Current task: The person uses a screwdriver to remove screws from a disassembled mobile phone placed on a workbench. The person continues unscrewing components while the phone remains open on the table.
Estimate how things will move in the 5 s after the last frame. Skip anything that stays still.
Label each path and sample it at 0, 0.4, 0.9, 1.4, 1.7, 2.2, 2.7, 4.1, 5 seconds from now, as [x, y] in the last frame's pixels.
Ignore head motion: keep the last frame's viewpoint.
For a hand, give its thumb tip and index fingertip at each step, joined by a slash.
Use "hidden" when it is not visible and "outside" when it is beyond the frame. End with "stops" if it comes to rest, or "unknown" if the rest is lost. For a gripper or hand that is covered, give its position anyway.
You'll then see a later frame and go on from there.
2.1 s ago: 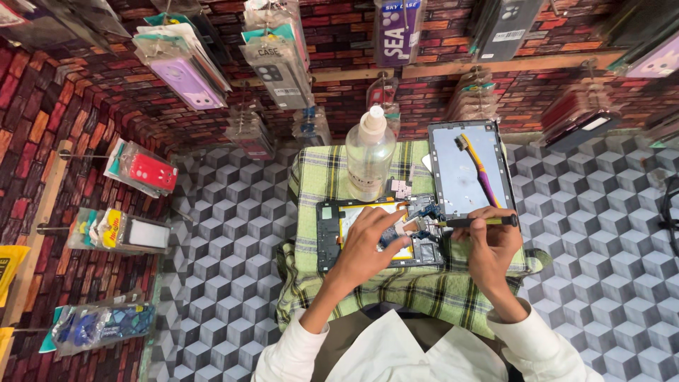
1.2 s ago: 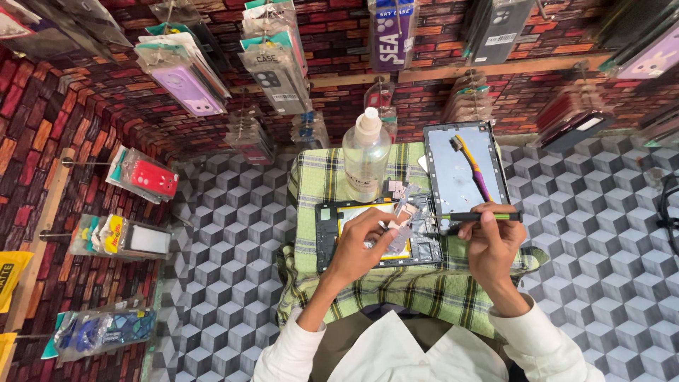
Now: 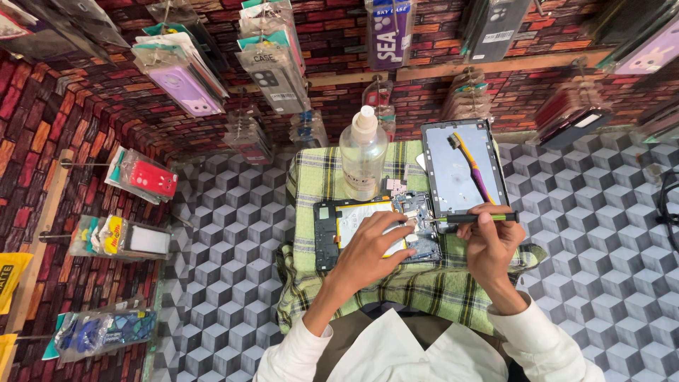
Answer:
black and green screwdriver: [475, 218] [476, 241] [459, 265] [442, 278] [443, 280] [444, 278] [437, 284] [453, 280] [445, 286]
right hand: [486, 216]/[479, 213] [476, 239]/[475, 236] [455, 267]/[461, 259] [438, 279]/[438, 271] [436, 277]/[433, 263] [437, 271]/[433, 256] [426, 277]/[423, 256] [446, 272]/[439, 257] [435, 274]/[430, 257]

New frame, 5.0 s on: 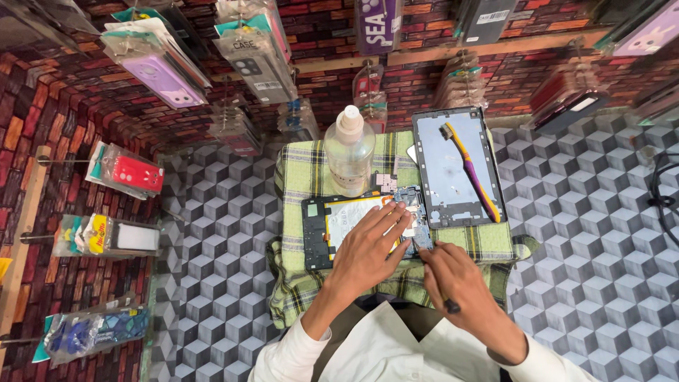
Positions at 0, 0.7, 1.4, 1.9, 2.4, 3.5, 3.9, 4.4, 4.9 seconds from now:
black and green screwdriver: [437, 281] [431, 274] [445, 273] [433, 281] [433, 276] [425, 280] [429, 280] [465, 271] [467, 255]
left hand: [408, 242]/[408, 214] [403, 238]/[407, 215] [410, 253]/[406, 213] [410, 257]/[408, 213] [409, 265]/[408, 215] [405, 257]/[405, 213] [407, 263]/[405, 215] [414, 257]/[409, 218] [413, 256]/[410, 216]
right hand: [426, 268]/[421, 252] [423, 263]/[418, 242] [434, 268]/[428, 254] [425, 276]/[420, 254] [426, 266]/[422, 247] [416, 273]/[411, 254] [420, 274]/[414, 251] [447, 262]/[450, 251] [445, 247]/[449, 239]

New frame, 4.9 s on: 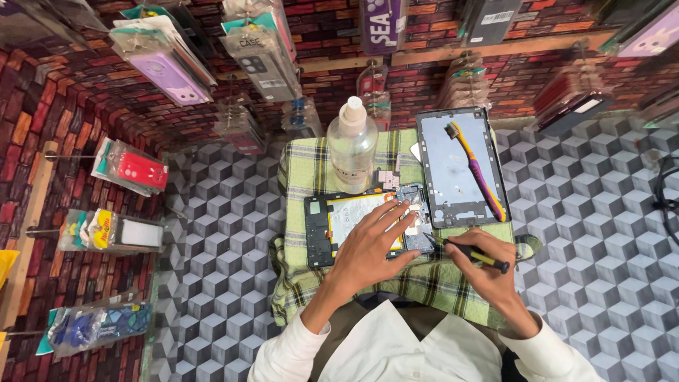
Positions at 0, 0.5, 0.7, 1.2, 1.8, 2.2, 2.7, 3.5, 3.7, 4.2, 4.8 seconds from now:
black and green screwdriver: [470, 254] [473, 245] [470, 245] [474, 244] [470, 230] [470, 231] [469, 232] [473, 231] [473, 231] [473, 219] [467, 195]
right hand: [448, 246]/[451, 238] [453, 235]/[457, 245] [451, 235]/[457, 245] [453, 236]/[455, 238] [449, 235]/[451, 225] [447, 235]/[446, 229] [447, 238]/[445, 229] [453, 235]/[448, 231] [453, 237]/[449, 232] [458, 222]/[460, 211] [452, 196]/[452, 197]

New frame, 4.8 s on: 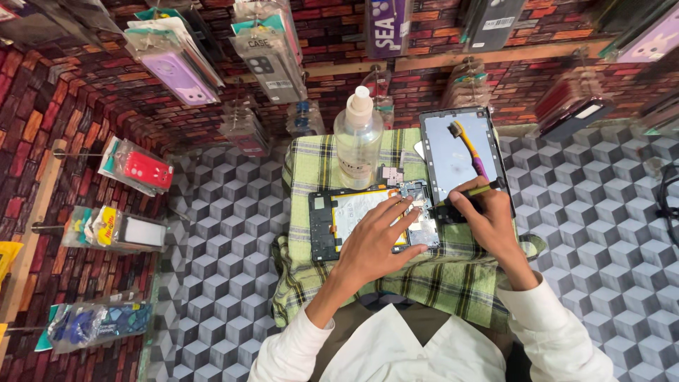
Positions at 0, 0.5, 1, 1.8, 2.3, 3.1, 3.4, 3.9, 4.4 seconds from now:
black and green screwdriver: [470, 194] [475, 193] [470, 193] [471, 209] [484, 212] [459, 230] [458, 230] [437, 221] [438, 217]
left hand: [423, 249]/[417, 212] [426, 249]/[416, 211] [424, 246]/[416, 209] [410, 232]/[407, 195] [405, 226]/[402, 193] [405, 225]/[403, 194] [404, 226]/[407, 204] [405, 227]/[404, 209] [405, 227]/[410, 212]
right hand: [455, 195]/[456, 196] [458, 193]/[458, 193] [455, 195]/[455, 197] [455, 226]/[458, 218] [455, 230]/[467, 225] [440, 247]/[447, 240] [437, 242]/[445, 237] [424, 237]/[427, 223] [439, 238]/[431, 226]

